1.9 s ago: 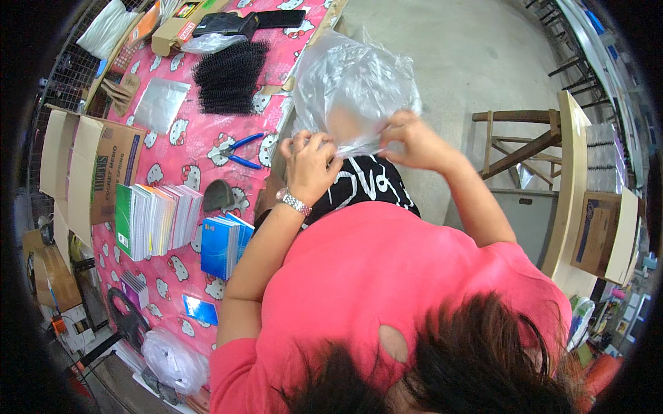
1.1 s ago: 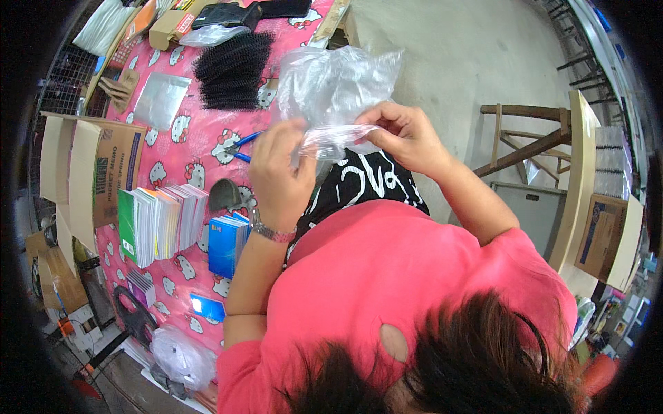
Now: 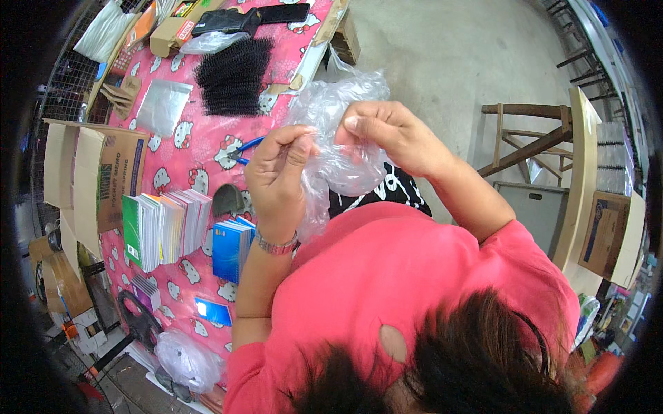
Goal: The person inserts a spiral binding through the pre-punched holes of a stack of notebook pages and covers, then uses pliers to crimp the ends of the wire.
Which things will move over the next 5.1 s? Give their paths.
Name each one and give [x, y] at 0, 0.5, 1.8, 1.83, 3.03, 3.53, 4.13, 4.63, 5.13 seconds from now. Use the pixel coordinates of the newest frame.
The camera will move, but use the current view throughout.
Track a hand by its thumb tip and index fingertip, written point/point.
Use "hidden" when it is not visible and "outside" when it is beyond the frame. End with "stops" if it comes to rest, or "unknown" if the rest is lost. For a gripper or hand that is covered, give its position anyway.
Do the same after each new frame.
large clear plastic bag: [334, 129] [327, 136] [305, 114] [306, 111] [397, 58] [387, 82] [377, 99] [358, 108] [330, 80]
left hand: [312, 143]/[313, 135] [274, 132]/[275, 127] [197, 105]/[206, 105] [195, 101]/[203, 102] [362, 11]/outside [359, 40]/[357, 36] [360, 59]/[353, 59] [294, 59]/[295, 61] [189, 103]/[199, 104]
right hand: [349, 122]/[347, 149] [335, 127]/[344, 138] [389, 32]/[378, 32] [387, 37]/[380, 36] [415, 27]/[418, 22] [418, 46]/[421, 23] [367, 42]/[370, 42] [390, 81]/[377, 50] [492, 26]/[487, 27]

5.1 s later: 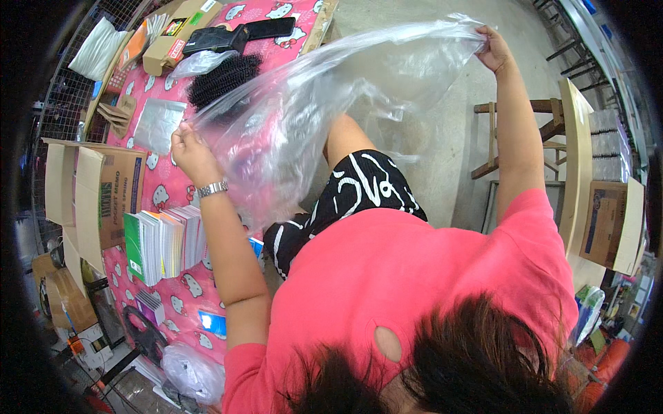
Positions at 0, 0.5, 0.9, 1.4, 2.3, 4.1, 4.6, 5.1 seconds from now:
large clear plastic bag: [316, 93] [274, 22] [355, 45] [342, 130] [330, 136] [328, 165] [323, 151] [319, 105]
left hand: [184, 123]/[193, 124] [209, 129]/[220, 126] [319, 136]/[319, 140] [325, 178]/[320, 185] [313, 150]/[310, 157] [343, 182]/[344, 185] [331, 152]/[336, 156] [333, 124]/[306, 103]
right hand: [474, 26]/[469, 27] [507, 37]/[499, 33] [448, 118]/[455, 117] [438, 167]/[437, 173] [477, 79]/[476, 76] [415, 127]/[405, 134] [423, 109]/[420, 112] [323, 115]/[308, 100]

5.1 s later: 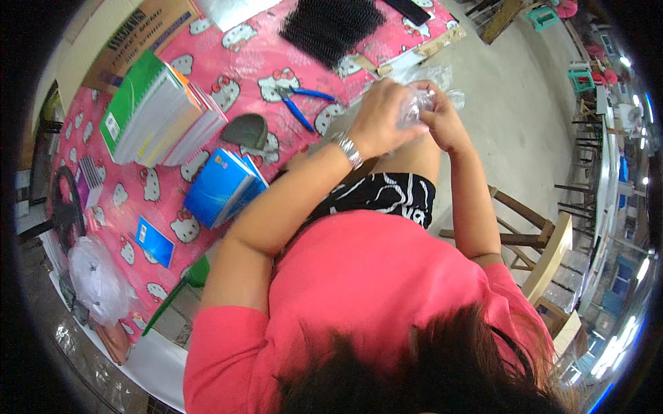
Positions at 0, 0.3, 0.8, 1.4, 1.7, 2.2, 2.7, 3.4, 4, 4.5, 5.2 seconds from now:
large clear plastic bag: [420, 103] [389, 93] [308, 83] outside outside outside outside hidden hidden hidden [162, 254]
plastic bag of paper scraps: [99, 280] [99, 280] [99, 280] [99, 280] [99, 280] [99, 280] [99, 280] [99, 280] [97, 284] [112, 261] [96, 283]
left hand: [424, 130]/[414, 93] [391, 140]/[389, 119] [282, 86]/[280, 26] outside outside outside unknown
right hand: [412, 113]/[408, 91] [416, 53]/[406, 39] [346, 180]/[318, 155] outside outside outside outside unknown

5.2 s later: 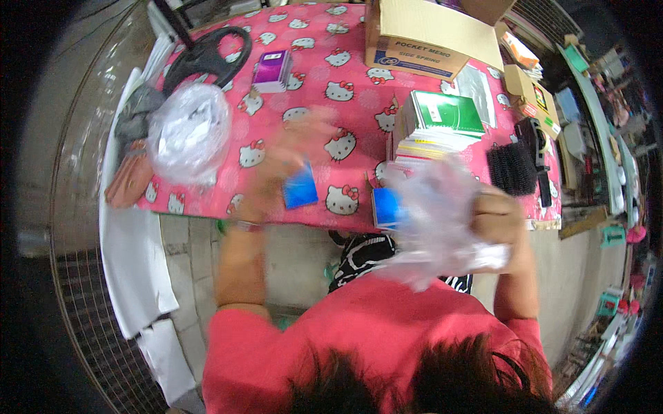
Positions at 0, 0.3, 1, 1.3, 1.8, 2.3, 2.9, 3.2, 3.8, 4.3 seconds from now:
large clear plastic bag: [435, 219] [377, 251] [400, 194] [204, 148] hidden hidden hidden hidden hidden hidden
plastic bag of paper scraps: [191, 134] [191, 134] [191, 134] [191, 134] [191, 134] [194, 129] [204, 122] [197, 125] [201, 126] [194, 133]
left hand: [296, 148]/[323, 134] [400, 248]/[401, 220] [387, 211]/[389, 189] [215, 152]/[214, 147] [203, 125]/[190, 132] [184, 109]/[175, 125] [153, 92]/[142, 114] [149, 97]/[130, 100] [211, 118]/[192, 126] [184, 120]/[178, 118]
right hand: [462, 273]/[474, 239] [406, 267]/[393, 251] [402, 231]/[394, 211] [421, 226]/[412, 211] [482, 203]/[484, 191] [499, 205]/[502, 193] [481, 201]/[484, 189] [476, 204]/[479, 193] [472, 202]/[473, 192] [490, 202]/[491, 191]

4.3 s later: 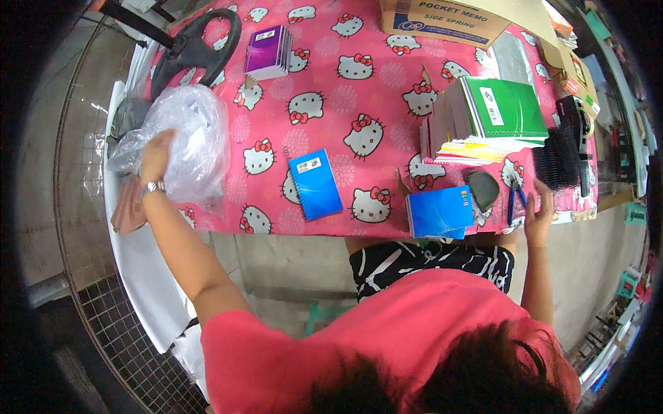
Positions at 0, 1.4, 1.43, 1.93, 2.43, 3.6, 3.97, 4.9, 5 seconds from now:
blue unbound notebook: [440, 210] [440, 210] [440, 210] [443, 202] [460, 207] [463, 210] [464, 217] [449, 211] [450, 210]
black spiral binding coil: hidden hidden hidden [542, 153] [485, 211] [481, 220] [490, 228] hidden hidden
left hand: [174, 128]/[169, 125] [337, 210]/[333, 197] [350, 212]/[347, 198] [442, 226]/[447, 215] [450, 209]/[454, 197] [458, 212]/[460, 200] [457, 220]/[466, 207] [454, 209]/[448, 198] [453, 211]/[450, 199]
right hand: [533, 196]/[535, 185] [532, 169]/[536, 162] [536, 167]/[541, 159] [538, 156]/[542, 149] [488, 213]/[485, 202] [483, 224]/[481, 210] [484, 234]/[484, 217] [466, 214]/[472, 202] [464, 214]/[471, 203]

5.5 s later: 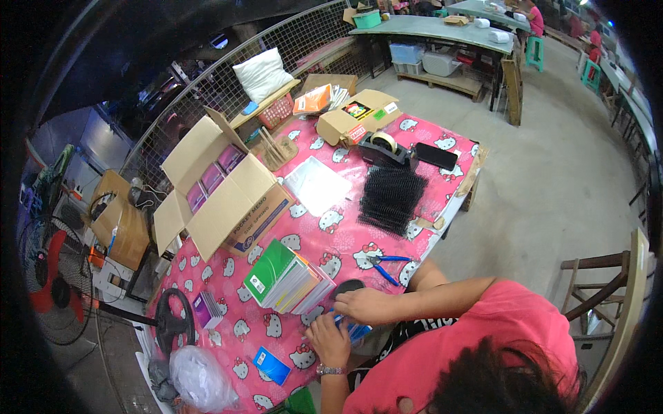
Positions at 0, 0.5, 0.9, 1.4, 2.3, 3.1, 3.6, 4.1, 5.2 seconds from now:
dark green rubber pad: [349, 288] [349, 288] [348, 292] [347, 297] [341, 313] [346, 296] [352, 303] [346, 313] [333, 321]
left hand: [343, 321]/[334, 315] [341, 320]/[333, 316] [349, 319]/[337, 314] [345, 324]/[337, 320] [342, 328]/[327, 326] [350, 322]/[338, 312] [353, 323]/[340, 320] [351, 324]/[334, 321] [332, 333]/[321, 327]
right hand: [348, 323]/[343, 311] [346, 320]/[341, 311] [349, 297]/[341, 286] [365, 307]/[343, 292] [348, 312]/[336, 318] [343, 295]/[333, 299] [354, 300]/[340, 308] [352, 312]/[342, 317] [337, 323]/[329, 322]

